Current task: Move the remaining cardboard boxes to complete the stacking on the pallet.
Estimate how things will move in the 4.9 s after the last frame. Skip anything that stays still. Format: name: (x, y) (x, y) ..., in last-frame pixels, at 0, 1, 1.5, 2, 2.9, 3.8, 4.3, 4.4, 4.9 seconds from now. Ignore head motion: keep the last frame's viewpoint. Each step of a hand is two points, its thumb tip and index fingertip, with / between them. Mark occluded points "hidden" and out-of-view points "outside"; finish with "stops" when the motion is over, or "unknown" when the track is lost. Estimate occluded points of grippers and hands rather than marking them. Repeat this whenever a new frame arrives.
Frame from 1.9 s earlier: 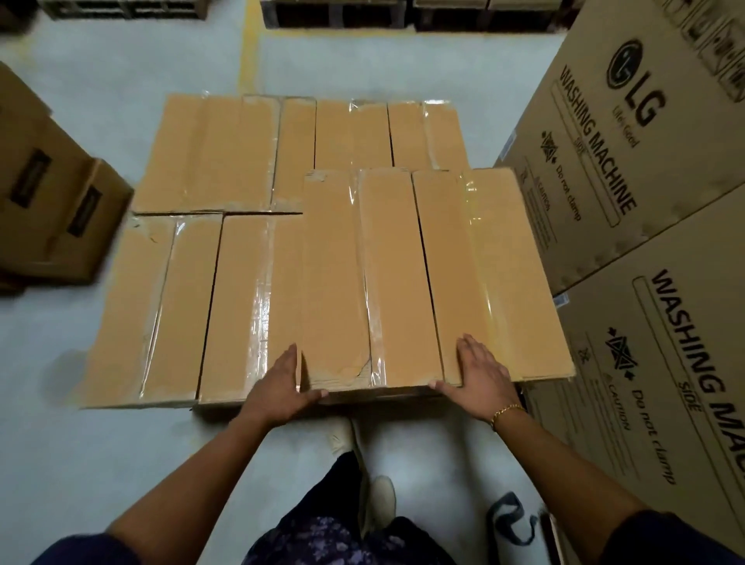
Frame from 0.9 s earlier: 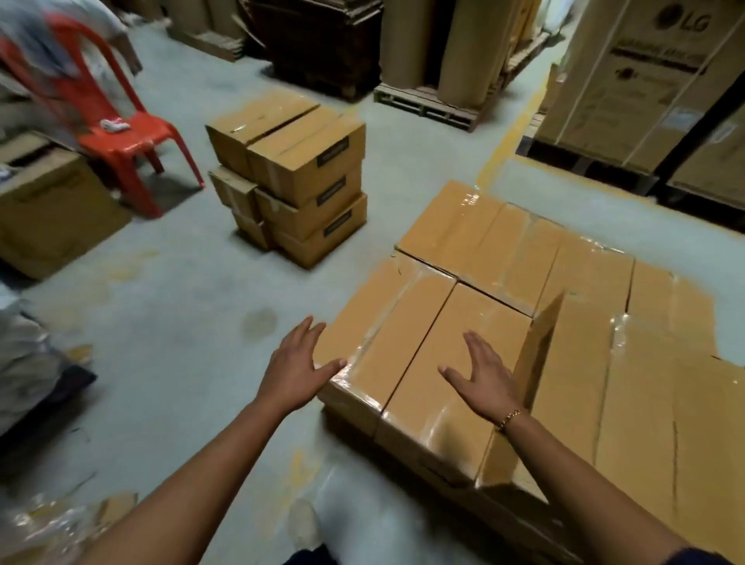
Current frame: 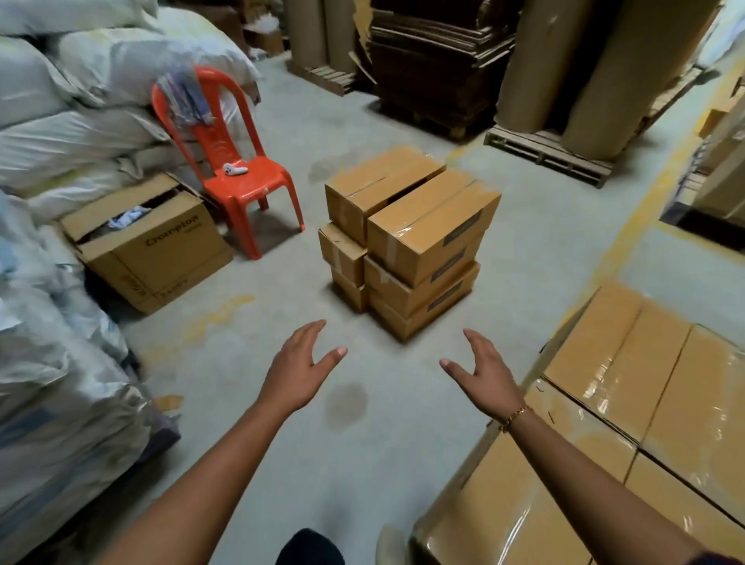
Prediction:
taped brown cardboard box: (434, 224) (434, 224) (434, 224) (437, 222) (504, 244) (580, 547) outside outside outside
left hand: (341, 346)/(323, 320) (366, 193)/(362, 191) (389, 185)/(383, 187) (401, 206)/(390, 210) (452, 198)/(455, 199) (530, 437)/(537, 419) (603, 518)/(578, 485) (614, 551)/(574, 501) outside
right hand: (444, 359)/(466, 330) (412, 221)/(433, 220) (427, 208)/(444, 221) (429, 225)/(436, 237) (464, 236)/(475, 250) outside outside outside outside

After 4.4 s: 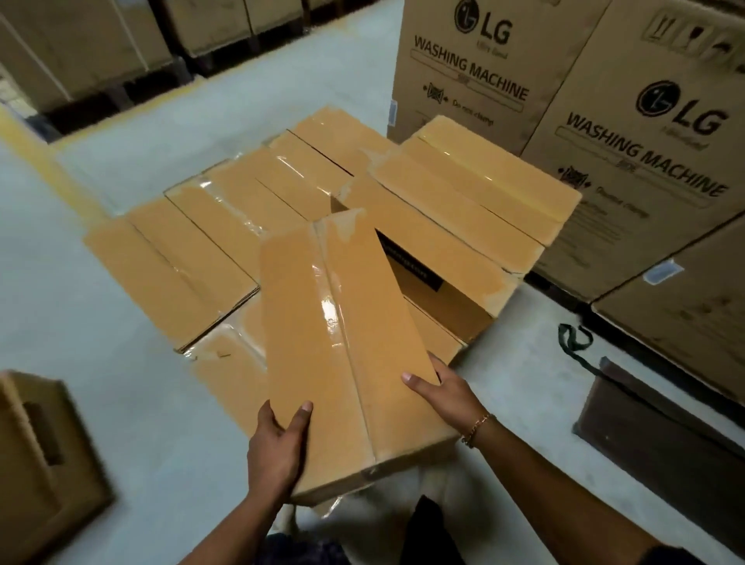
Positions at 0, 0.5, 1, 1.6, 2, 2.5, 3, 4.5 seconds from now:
taped brown cardboard box: (346, 350) (391, 328) (420, 334) (403, 321) (402, 316) (400, 314) (381, 299) (366, 292)
left hand: (307, 396)/(276, 401) (403, 390)/(361, 406) (458, 395)/(413, 411) (449, 384)/(414, 395) (479, 377)/(413, 387) (507, 397)/(417, 392) (481, 380)/(395, 372) (466, 373)/(388, 363)
right hand: (406, 375)/(417, 353) (469, 329)/(457, 314) (503, 332)/(489, 313) (486, 325)/(481, 304) (506, 340)/(483, 289) (525, 354)/(486, 297) (502, 336)/(479, 293) (489, 328)/(475, 286)

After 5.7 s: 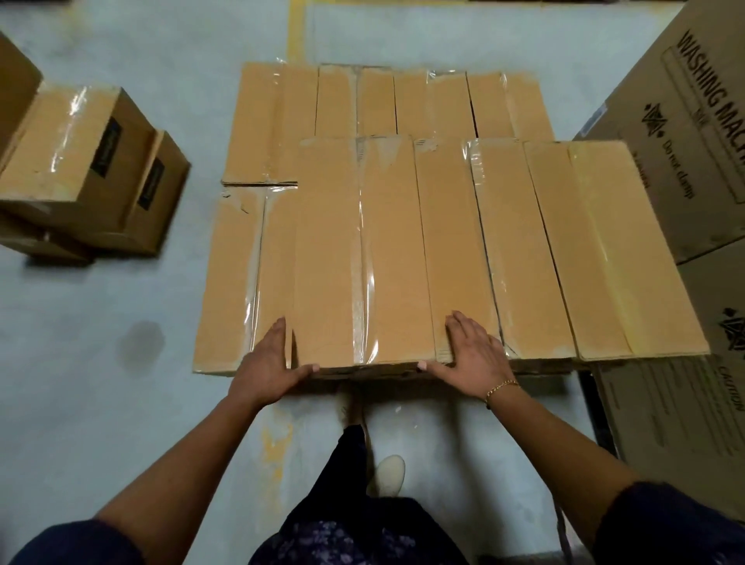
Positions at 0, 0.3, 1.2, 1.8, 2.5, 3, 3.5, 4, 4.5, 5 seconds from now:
taped brown cardboard box: (14, 87) (14, 87) (14, 87) (14, 87) (14, 87) outside outside outside outside (33, 125)
left hand: (321, 366)/(281, 314) (258, 361)/(216, 320) outside outside outside outside outside outside outside outside/(1, 122)
right hand: (419, 360)/(449, 311) (384, 340)/(411, 287) outside outside outside outside outside outside outside (11, 177)/(66, 187)

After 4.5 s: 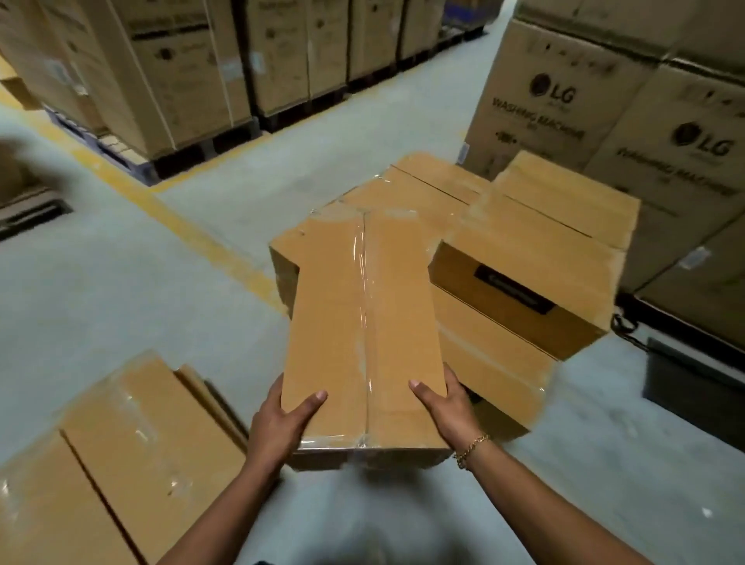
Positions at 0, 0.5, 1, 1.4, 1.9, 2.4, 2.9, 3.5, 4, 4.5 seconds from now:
taped brown cardboard box: (364, 332) (428, 326) (458, 321) (501, 333) (545, 356) (530, 347) (523, 351) (520, 348) (497, 334) (485, 330)
left hand: (325, 393)/(300, 374) (417, 354)/(389, 347) (501, 357)/(477, 355) (597, 377)/(546, 384) (653, 404)/(618, 410) (649, 386)/(604, 401) (651, 386)/(593, 391) (657, 399)/(589, 399) (623, 388)/(561, 380) (613, 387)/(558, 380)
right hand: (414, 382)/(427, 361) (487, 345)/(496, 330) (543, 320)/(535, 304) (601, 331)/(583, 311) (652, 349)/(626, 331) (636, 338)/(609, 317) (637, 353)/(599, 314) (659, 362)/(600, 318) (630, 348)/(600, 319) (618, 346)/(585, 307)

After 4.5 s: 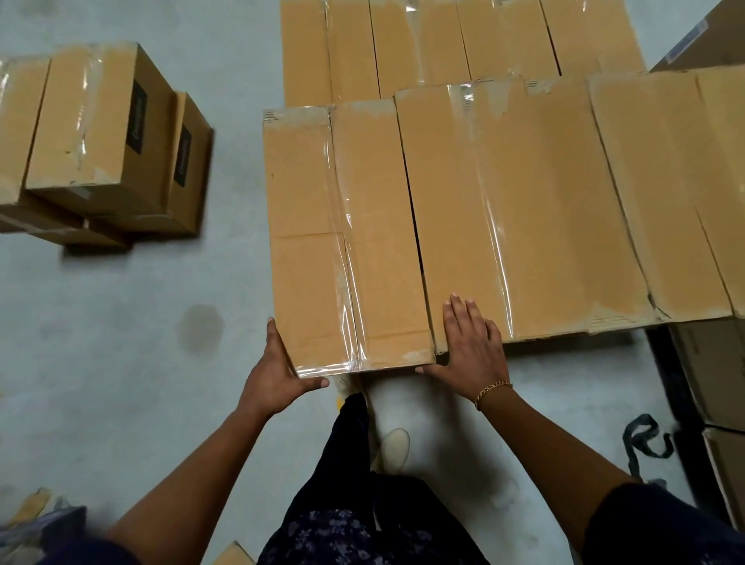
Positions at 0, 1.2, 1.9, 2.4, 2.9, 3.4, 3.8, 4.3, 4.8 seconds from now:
left hand: (331, 381)/(285, 316) (331, 375)/(291, 318) (216, 377)/(187, 341) (4, 379)/outside outside outside outside outside outside
right hand: (412, 367)/(450, 303) (414, 362)/(448, 300) (381, 350)/(409, 289) (148, 304)/(177, 243) outside/(53, 188) (21, 46)/(59, 28) outside outside outside

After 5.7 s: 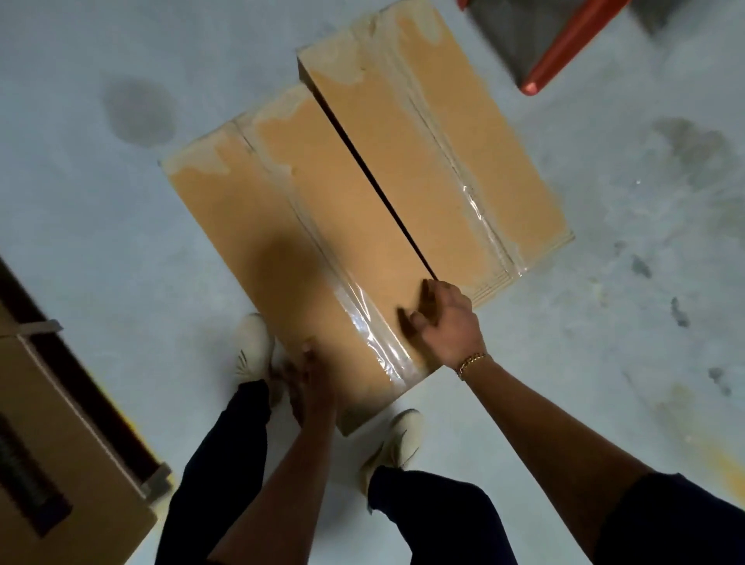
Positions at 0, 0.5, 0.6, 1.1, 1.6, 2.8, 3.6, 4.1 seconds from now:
taped brown cardboard box: (305, 256) (307, 259) (302, 263) (155, 354) outside outside outside outside
left hand: (314, 356)/(305, 358) (301, 359)/(296, 354) (290, 358)/(282, 362) outside unknown
right hand: (409, 310)/(429, 284) (393, 309)/(410, 280) (391, 313)/(405, 280) (311, 551)/(315, 410) unknown

